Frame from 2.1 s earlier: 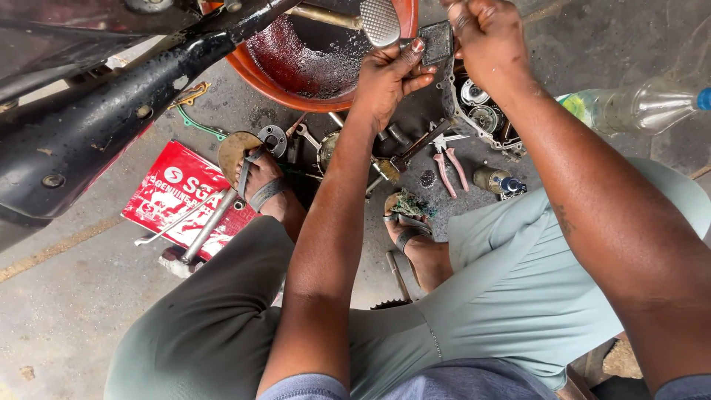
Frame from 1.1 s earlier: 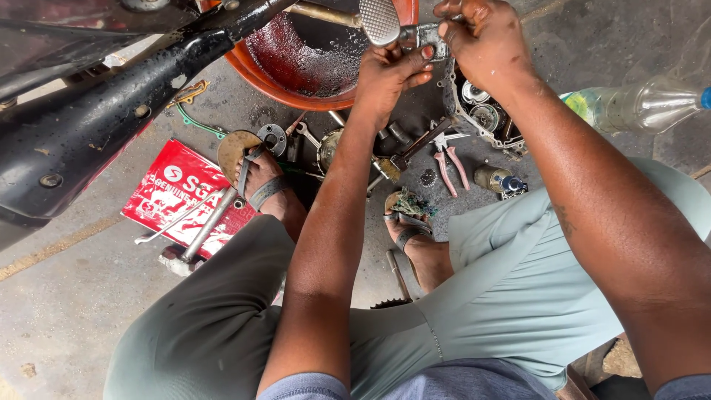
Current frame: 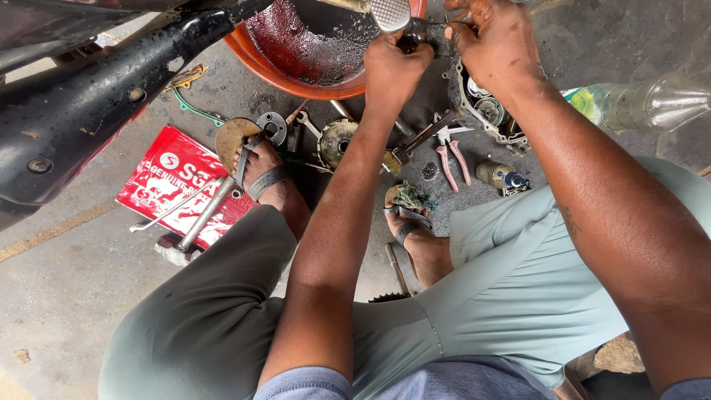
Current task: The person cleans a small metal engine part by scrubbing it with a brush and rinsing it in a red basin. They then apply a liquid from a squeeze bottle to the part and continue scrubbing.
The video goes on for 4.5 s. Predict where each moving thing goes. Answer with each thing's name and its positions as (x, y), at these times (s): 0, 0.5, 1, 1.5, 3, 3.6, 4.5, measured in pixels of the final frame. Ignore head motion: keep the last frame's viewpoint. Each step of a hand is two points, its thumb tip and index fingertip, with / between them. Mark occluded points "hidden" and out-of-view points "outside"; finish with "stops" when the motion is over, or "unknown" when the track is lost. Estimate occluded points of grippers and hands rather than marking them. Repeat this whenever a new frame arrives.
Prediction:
small dark metal mesh engine part: (427, 29) (436, 32) (441, 27) (430, 39) (435, 37) (408, 38) (383, 68)
left hand: (422, 48)/(420, 43) (435, 50)/(428, 34) (435, 44)/(428, 24) (411, 26)/(417, 26) (418, 36)/(422, 34) (395, 40)/(392, 22) (376, 46)/(394, 40)
right hand: (453, 31)/(452, 7) (459, 23)/(457, 13) (465, 6)/(460, 4) (444, 27)/(443, 16) (456, 12)/(453, 15) (453, 24)/(455, 17) (519, 197)/(516, 190)

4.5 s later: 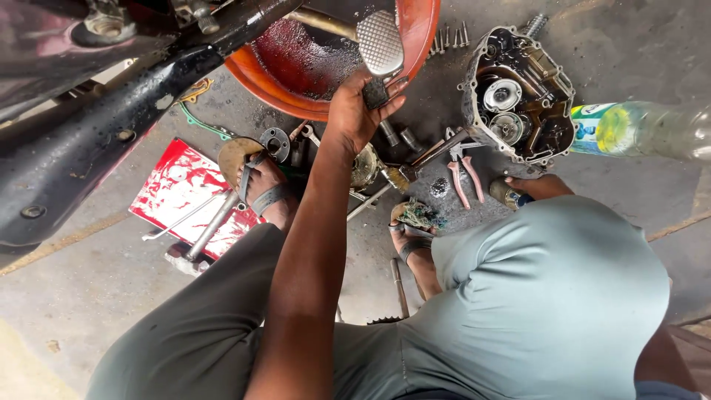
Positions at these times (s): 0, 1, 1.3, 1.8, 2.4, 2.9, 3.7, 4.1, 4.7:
small dark metal mesh engine part: (375, 92) (365, 77) (373, 73) (376, 72) (364, 64) (365, 63) (377, 78) (376, 75) (372, 63)
squeeze bottle with blue nozzle: (507, 194) (448, 51) (451, 53) (450, 55) (443, 57) (445, 60) (445, 58) stops
left hand: (367, 71)/(387, 63) (357, 68)/(361, 64) (376, 69)/(374, 66) (368, 58)/(376, 65) (379, 68)/(371, 58) (379, 64)/(374, 53) (372, 63)/(375, 71) (376, 66)/(374, 70) (391, 74)/(374, 59)
right hand: (522, 216)/(520, 208) (433, 83)/(465, 32) (433, 86)/(464, 35) (432, 83)/(469, 33) (427, 86)/(463, 35) stops

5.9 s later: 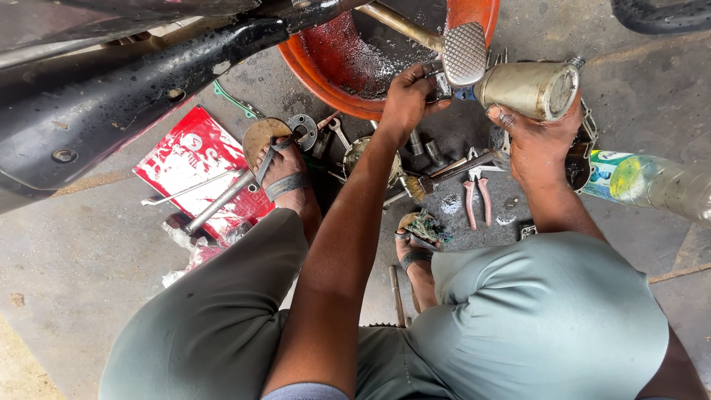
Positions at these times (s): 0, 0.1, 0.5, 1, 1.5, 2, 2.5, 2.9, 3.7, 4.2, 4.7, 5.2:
small dark metal mesh engine part: (438, 82) (439, 83) (427, 79) (418, 77) (419, 79) (423, 76) (421, 75) (420, 71) (421, 72) (416, 69) (432, 51) (429, 69)
squeeze bottle with blue nozzle: (526, 90) (525, 91) (521, 93) (521, 90) (508, 95) (523, 84) (521, 89) (517, 90) (517, 92) (519, 89) (541, 69) (523, 84)
left hand: (430, 80)/(440, 74) (429, 70)/(439, 77) (440, 87)/(431, 77) (439, 80)/(424, 67) (408, 61)/(418, 55) (413, 61)/(423, 59) (429, 73)/(425, 64) (435, 83)/(421, 61) (422, 81)/(427, 63) (430, 77)/(422, 52) (435, 55)/(423, 33) (410, 44)/(416, 53)
right hand: (492, 112)/(537, 73) (491, 112)/(537, 73) (491, 112)/(534, 72) (488, 113)/(534, 71) (477, 118)/(522, 72) (490, 104)/(533, 68) (486, 108)/(533, 71) (482, 108)/(529, 74) (483, 109)/(526, 79) (489, 105)/(527, 77) (510, 99)/(533, 70) (489, 106)/(535, 69)

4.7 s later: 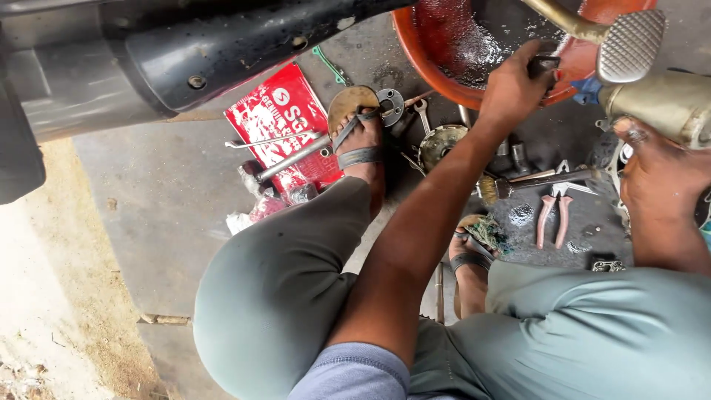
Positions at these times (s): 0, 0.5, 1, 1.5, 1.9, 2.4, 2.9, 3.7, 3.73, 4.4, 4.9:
small dark metal mesh engine part: (543, 66) (533, 83) (533, 85) (528, 78) (529, 78) (537, 79) (534, 72) (536, 73) (536, 74) (531, 69) (535, 68)
squeeze bottle with blue nozzle: (664, 108) (646, 117) (647, 126) (650, 127) (652, 123) (675, 118) (677, 122) (674, 126) (676, 127) (699, 107) (680, 113)
left hand: (547, 69)/(539, 45) (524, 54)/(521, 64) (536, 94)/(527, 55) (533, 92)/(532, 57) (533, 88)/(538, 66) (528, 52)/(523, 54) (529, 56)/(516, 51) (526, 57)/(519, 53) (528, 56)/(519, 52) (534, 71)/(536, 57) (539, 84)/(540, 49)
right hand: (618, 131)/(653, 107) (599, 132)/(663, 105) (600, 135)/(678, 101) (614, 132)/(679, 106) (617, 130)/(675, 106) (625, 133)/(709, 107) (628, 134)/outside (621, 130)/(701, 111) (623, 131)/(703, 111) (666, 115)/outside (632, 125)/(699, 99)

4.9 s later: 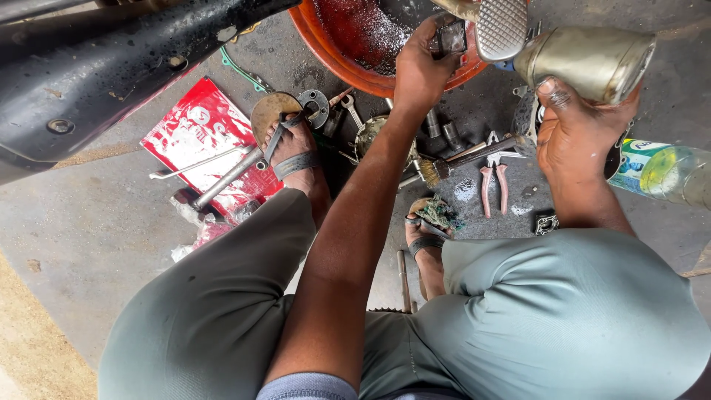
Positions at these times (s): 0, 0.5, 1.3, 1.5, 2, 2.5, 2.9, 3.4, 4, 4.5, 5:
small dark metal mesh engine part: (450, 39) (450, 36) (432, 29) hidden hidden hidden hidden hidden hidden (443, 41) (444, 47)
squeeze bottle with blue nozzle: (584, 63) (575, 77) (582, 75) (596, 74) (607, 77) (595, 91) (587, 92) (592, 94) (574, 102) (564, 103) (560, 105)
left hand: (458, 55)/(450, 19) (458, 55)/(447, 19) (447, 43)/(441, 37) (447, 47)/(449, 48) (405, 10)/(402, 7) outside (418, 2)/(415, 4) (446, 36)/(434, 25) (445, 83)/(445, 60) (456, 80)/(456, 39) (449, 82)/(452, 45)
right hand: (544, 83)/(599, 47) (534, 91)/(597, 56) (540, 96)/(605, 61) (554, 96)/(618, 61) (563, 94)/(626, 66) (559, 112)/(607, 78) (555, 113)/(602, 75) (564, 114)/(616, 77) (530, 113)/(586, 94) (518, 121)/(578, 96) (523, 117)/(575, 97)

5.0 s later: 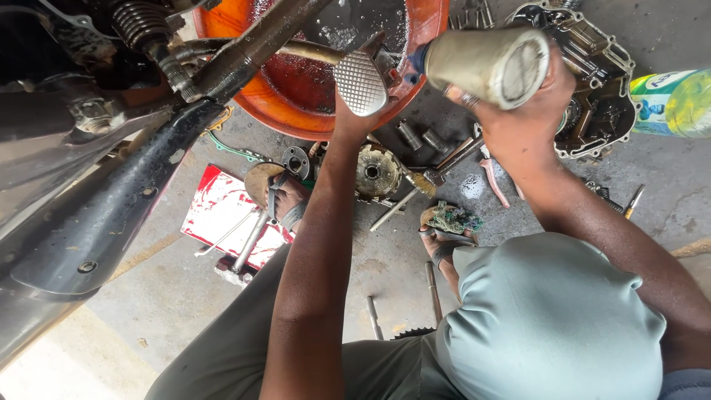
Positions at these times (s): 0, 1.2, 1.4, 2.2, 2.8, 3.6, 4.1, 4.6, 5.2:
squeeze bottle with blue nozzle: (485, 67) (524, 43) (522, 42) (517, 48) (499, 64) (499, 61) (530, 41) (520, 45) (508, 53)
left hand: (393, 75)/(380, 39) (366, 57)/(370, 38) (359, 54)/(375, 53) (369, 58)/(379, 56) (401, 87)/(378, 60) (367, 66)/(384, 57) (377, 67)/(377, 60) (365, 58)/(376, 56) (393, 77)/(393, 73)
right hand: (454, 93)/(496, 52) (496, 73)/(534, 32) (497, 71)/(532, 33) (485, 85)/(533, 31) (459, 95)/(512, 51) (461, 94)/(510, 45) (494, 66)/(547, 19) (484, 81)/(540, 23) (468, 84)/(521, 35)

